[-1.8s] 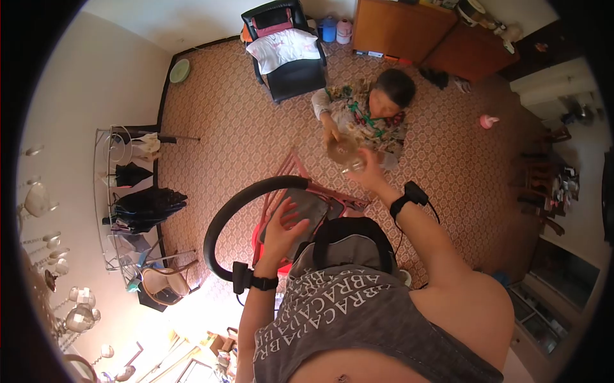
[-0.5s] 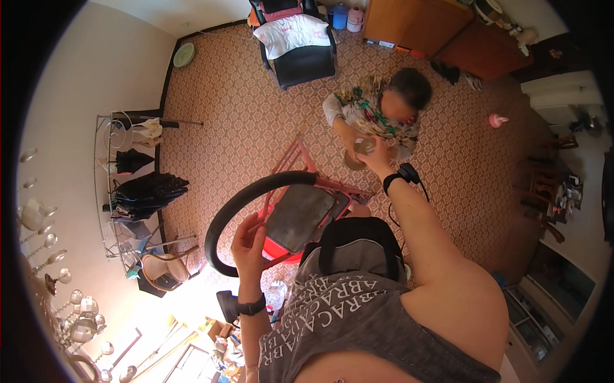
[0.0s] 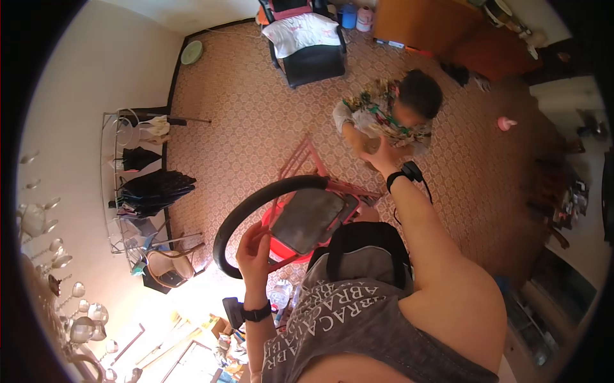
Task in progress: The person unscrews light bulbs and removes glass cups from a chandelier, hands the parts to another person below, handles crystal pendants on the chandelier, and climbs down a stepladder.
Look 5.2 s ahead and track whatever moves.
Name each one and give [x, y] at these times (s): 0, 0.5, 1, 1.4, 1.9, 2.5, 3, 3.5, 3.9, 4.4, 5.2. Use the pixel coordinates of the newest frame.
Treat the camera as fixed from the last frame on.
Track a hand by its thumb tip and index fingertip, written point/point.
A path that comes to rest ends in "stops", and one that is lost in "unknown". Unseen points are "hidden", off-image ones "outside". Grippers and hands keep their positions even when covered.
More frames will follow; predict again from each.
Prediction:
left hand: [266, 235]/[260, 221] [215, 252]/[202, 245] [237, 253]/[209, 249] [246, 255]/[211, 254] [245, 260]/[210, 258] [269, 277]/[259, 270] [267, 279]/[260, 270] [266, 281]/[259, 273] [265, 284]/[258, 277] [266, 286]/[261, 279] [231, 303]/[227, 298]
right hand: [361, 149]/[379, 133] [302, 158]/[302, 156] [233, 212]/[252, 204] [237, 212]/[257, 203] [237, 205]/[251, 193] [236, 200]/[257, 195] [234, 199]/[257, 195] [231, 204]/[250, 195] [231, 209]/[242, 194] [233, 198]/[249, 187] [234, 194]/[252, 187]

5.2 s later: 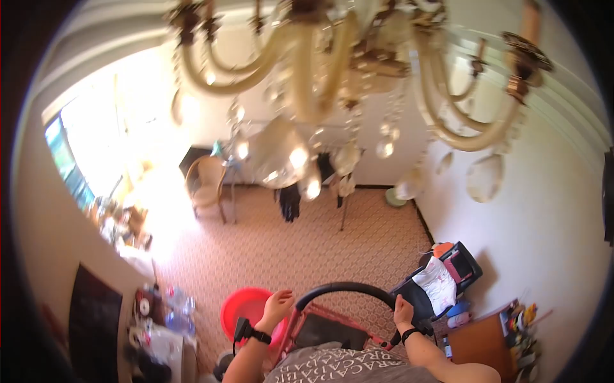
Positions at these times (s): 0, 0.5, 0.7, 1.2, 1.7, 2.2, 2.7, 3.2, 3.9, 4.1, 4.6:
teardrop crystal pendant: [346, 158] [346, 158] [346, 158] [346, 158] [346, 158] [346, 158] [346, 158] [346, 158] [342, 167] [352, 171] [355, 171]
left hand: [293, 296]/[291, 290] [308, 279]/[305, 269] [317, 281]/[314, 270] [320, 285]/[316, 273] [324, 305]/[321, 298] [292, 328]/[290, 328] [276, 319]/[277, 321] [273, 322]/[274, 323] [270, 321]/[271, 320] [273, 321]/[274, 321] [277, 321]/[278, 322]
right hand: [398, 293]/[396, 303] [397, 296]/[395, 305] [396, 296]/[394, 306] [398, 297]/[394, 307] [402, 298]/[397, 308] [398, 297]/[395, 303] [394, 289]/[394, 290] [352, 177]/[361, 167] [353, 179]/[352, 168] [363, 184]/[363, 170] [364, 187]/[367, 170]

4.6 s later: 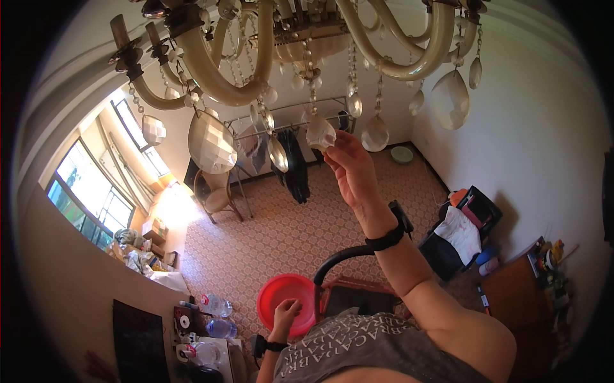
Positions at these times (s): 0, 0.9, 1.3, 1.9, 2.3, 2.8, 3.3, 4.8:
teardrop crystal pendant: [320, 133] [300, 128] [306, 137] [298, 132] [334, 125] [335, 137] [310, 126] [316, 125]
left hand: [297, 298]/[299, 299] [275, 230]/[277, 218] [281, 130]/[300, 122] [282, 123]/[301, 115] [273, 116]/[287, 108] [291, 98]/[304, 92] [304, 56]/[316, 54] [281, 60]/[321, 74]
right hand: [331, 146]/[333, 130] [307, 141]/[308, 118] [312, 147]/[315, 125] [306, 100]/[314, 87] [347, 71]/[346, 72] [339, 65]/[336, 69] [322, 70]/[318, 71] [307, 129]/[314, 103]

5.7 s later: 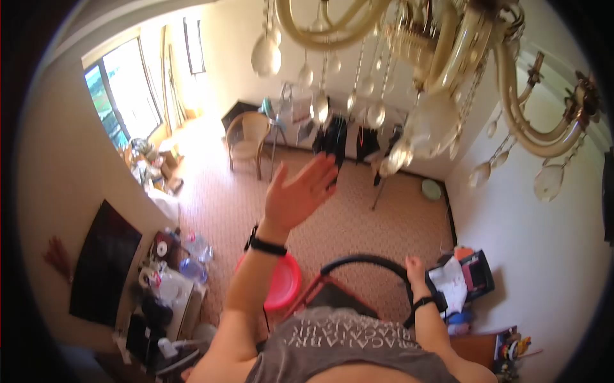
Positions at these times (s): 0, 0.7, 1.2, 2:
left hand: [286, 163]/[322, 157] [261, 255]/[266, 253] [244, 292]/[249, 294] [244, 337]/[247, 339]

